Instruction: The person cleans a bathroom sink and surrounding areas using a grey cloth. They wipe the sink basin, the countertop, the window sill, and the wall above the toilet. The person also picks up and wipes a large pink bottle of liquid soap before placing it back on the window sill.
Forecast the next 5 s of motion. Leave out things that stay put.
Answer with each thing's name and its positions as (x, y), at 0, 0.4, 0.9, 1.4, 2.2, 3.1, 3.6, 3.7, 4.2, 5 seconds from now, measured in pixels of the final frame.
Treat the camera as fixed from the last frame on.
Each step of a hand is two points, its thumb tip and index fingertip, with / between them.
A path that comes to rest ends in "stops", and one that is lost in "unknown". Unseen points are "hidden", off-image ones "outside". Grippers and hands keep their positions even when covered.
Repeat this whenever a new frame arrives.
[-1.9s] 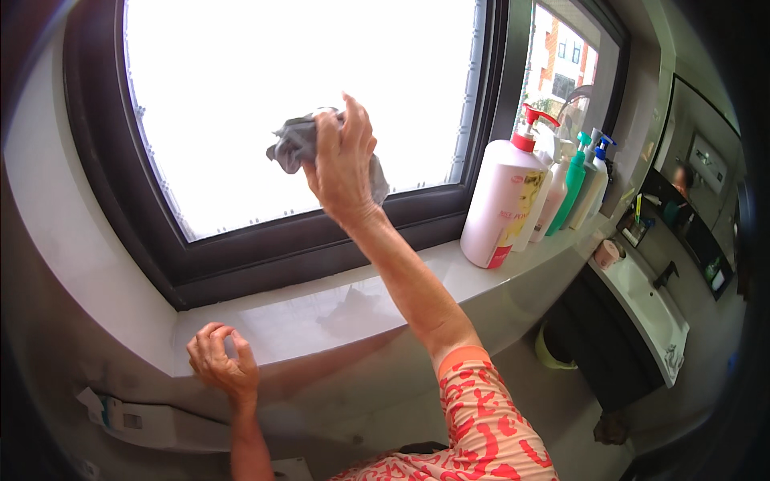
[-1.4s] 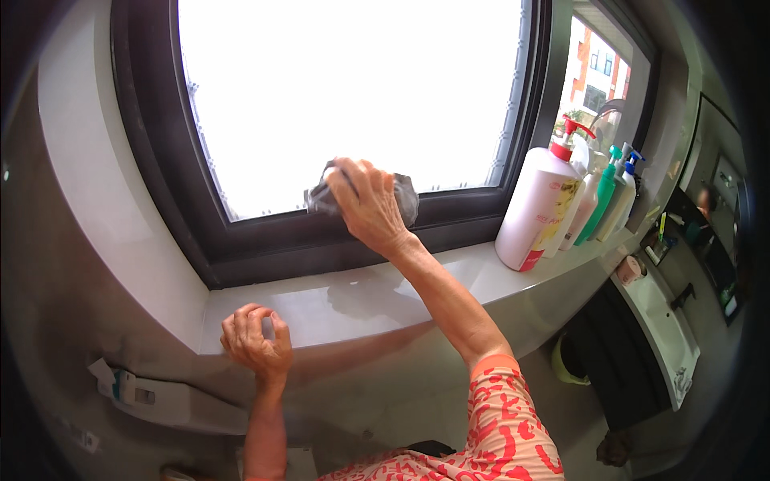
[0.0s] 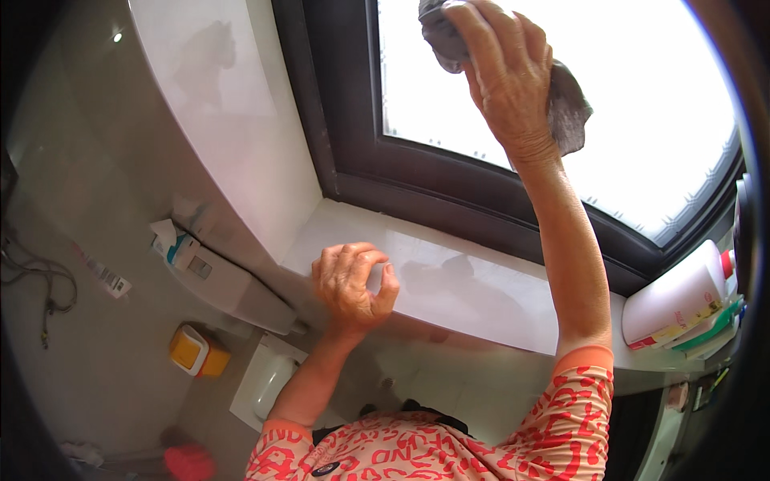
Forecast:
grey cloth: (505, 70) (422, 135) (352, 75) (379, 148) (363, 228) (237, 78) (303, 121) (313, 132) (284, 105) (223, 143)
left hand: (383, 267)/(382, 262) (391, 265)/(388, 260) (392, 273)/(380, 252) (389, 267)/(381, 250) (353, 320)/(289, 254) (283, 230)/(224, 199) (279, 234)/(222, 206) (278, 238)/(224, 205) (290, 241)/(232, 206) (295, 237)/(232, 204)
right hand: (474, 46)/(453, 5) (396, 129)/(371, 111) (324, 66)/(318, 9) (369, 159)/(334, 134) (339, 248)/(303, 228) (229, 117)/(253, 43) (284, 148)/(320, 119) (292, 166)/(316, 147) (256, 128)/(289, 121) (224, 197)/(232, 150)

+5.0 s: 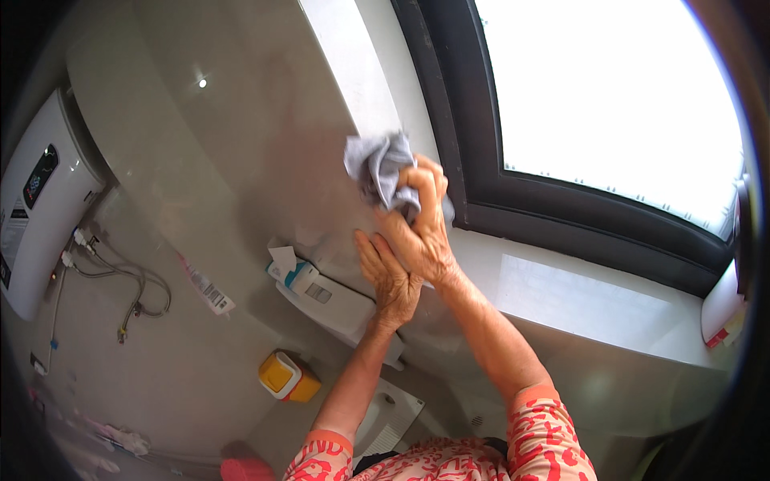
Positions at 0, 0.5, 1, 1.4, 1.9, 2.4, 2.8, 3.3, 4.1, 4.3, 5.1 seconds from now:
grey cloth: (383, 172) (403, 97) (434, 218) (428, 157) (447, 239) (440, 262) (512, 284) (460, 248) (670, 297) (668, 325) (441, 285)
right hand: (381, 216)/(392, 178) (383, 126)/(411, 92) (418, 246)/(433, 234) (411, 190)/(428, 165) (456, 246)/(470, 215) (454, 286)/(452, 262) (519, 309)/(517, 278) (468, 259)/(466, 245) (673, 309)/(678, 284) (667, 333)/(677, 308) (436, 306)/(428, 294)

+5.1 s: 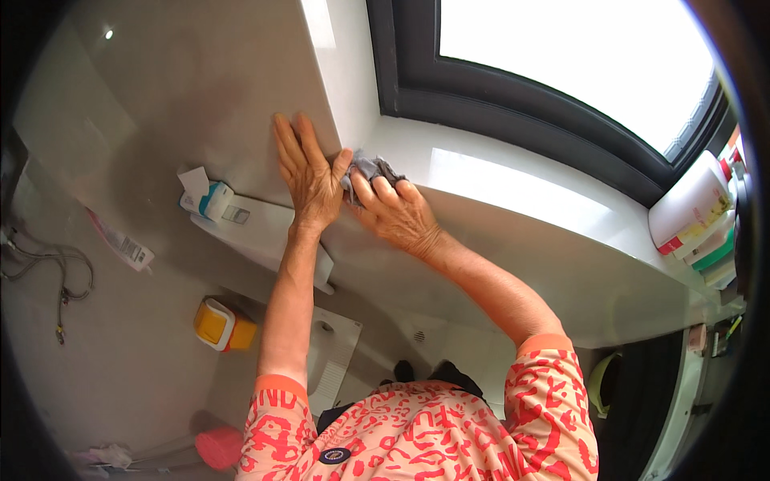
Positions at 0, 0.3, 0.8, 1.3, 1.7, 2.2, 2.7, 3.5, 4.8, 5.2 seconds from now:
grey cloth: (371, 178) (449, 203) (595, 258) (558, 223) (446, 192) (327, 182) (259, 8) (252, 150) outside outside
left hand: (352, 149)/(297, 115) (347, 149)/(297, 114) (349, 189)/(307, 153) (443, 229)/(396, 200) (406, 242)/(394, 224) (335, 240)/(336, 230) (320, 237)/(323, 228) (286, 175)/(276, 155) outside outside
right hand: (368, 203)/(358, 189) (442, 216)/(441, 213) (591, 270)/(588, 260) (551, 236)/(538, 231) (444, 217)/(427, 203) (334, 199)/(327, 189) (276, 37)/(240, 25) (306, 171)/(258, 145) (390, 169)/(377, 123) (403, 168)/(389, 128)

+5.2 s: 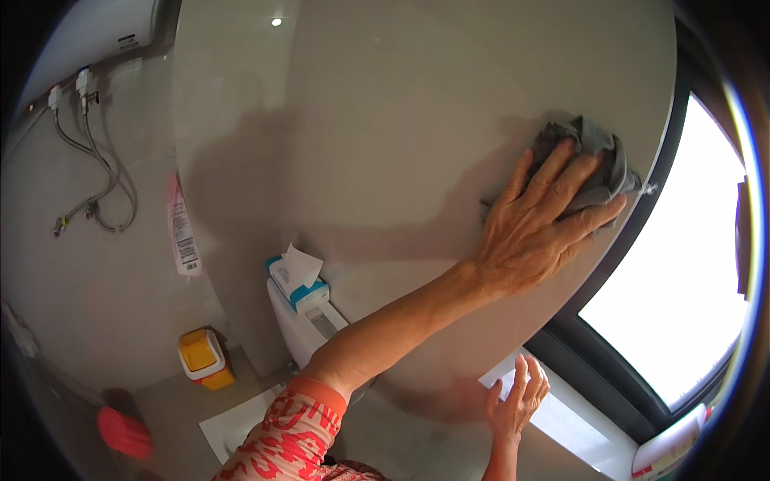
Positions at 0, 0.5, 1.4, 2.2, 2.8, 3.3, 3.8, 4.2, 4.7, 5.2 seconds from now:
grey cloth: (580, 168) (390, 107) (469, 224) (317, 158) (428, 273) (317, 198) (354, 262) (423, 330) (365, 303) (409, 256)
left hand: (581, 238)/(614, 201) (421, 137)/(404, 96) (471, 277)/(488, 252) (343, 175)/(321, 153) (439, 318)/(439, 294) (336, 214)/(317, 193) (381, 280)/(353, 259) (458, 362)/(433, 338) (389, 308)/(358, 292) (441, 303)/(426, 271)
right hand: (505, 384)/(521, 358) (506, 388)/(523, 359) (508, 382)/(526, 356) (507, 382)/(524, 354) (507, 379)/(523, 358) (509, 383)/(521, 359) (497, 381)/(512, 358) (494, 385)/(501, 364) (493, 386)/(500, 368) (500, 382)/(513, 364)

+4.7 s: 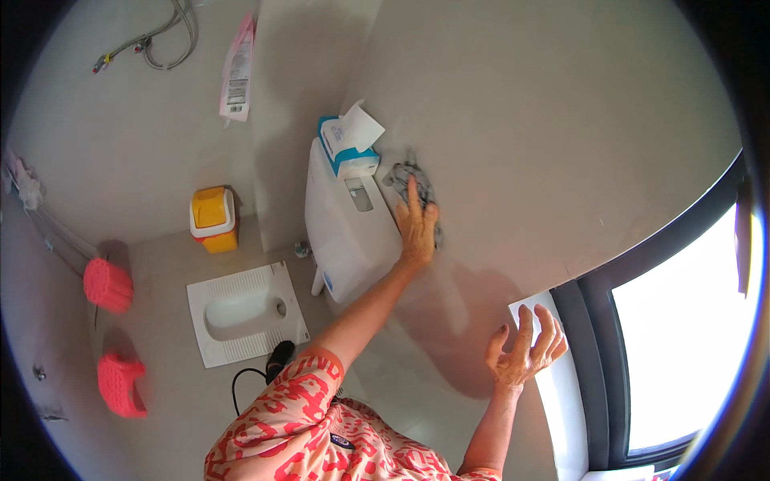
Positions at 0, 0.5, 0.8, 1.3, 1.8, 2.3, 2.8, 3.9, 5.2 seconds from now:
grey cloth: (410, 189) (477, 154) (539, 126) outside outside (546, 17) (641, 106) (384, 8) (366, 70)
left hand: (433, 202)/(407, 175) (490, 215)/(490, 174) (530, 183)/(556, 146) (479, 24)/outside outside (560, 79)/(574, 36) (627, 171)/(660, 133) (402, 20)/(395, 6) (378, 61)/(363, 59)
right hand: (510, 325)/(524, 308) (516, 325)/(536, 311) (517, 321)/(553, 315) (501, 274)/(539, 259) (481, 266)/(515, 256) (482, 258)/(514, 245) (490, 266)/(515, 250) (497, 256)/(518, 258) (498, 269)/(520, 261)

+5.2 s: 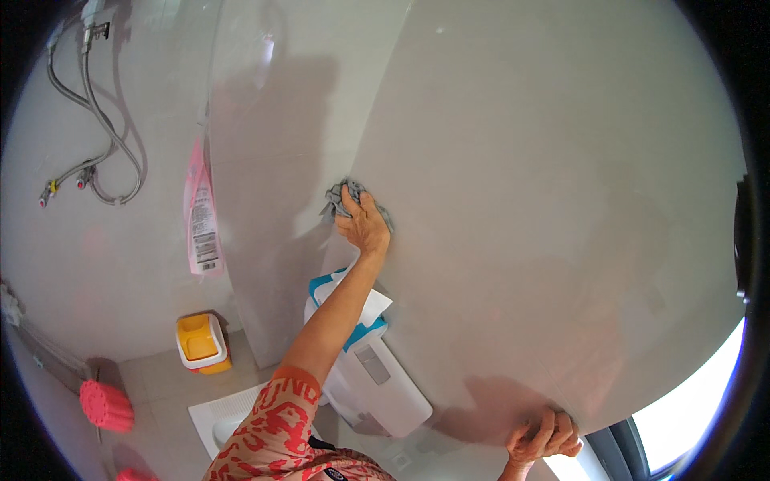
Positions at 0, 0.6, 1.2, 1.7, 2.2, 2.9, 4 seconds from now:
grey cloth: (354, 204) (437, 210) (382, 111) (487, 140) (523, 184) (640, 237) (540, 402)
left hand: (367, 194)/(346, 187) (461, 243)/(448, 203) (409, 126)/(392, 102) (494, 189)/(507, 147) (529, 239)/(540, 195) (627, 297)/(664, 266) (541, 424)/(559, 421)
right hand: (529, 422)/(548, 410) (529, 417)/(547, 409) (526, 421)/(546, 416) (540, 424)/(538, 430) (520, 429)/(535, 424) (510, 434)/(527, 429) outside/(509, 472)

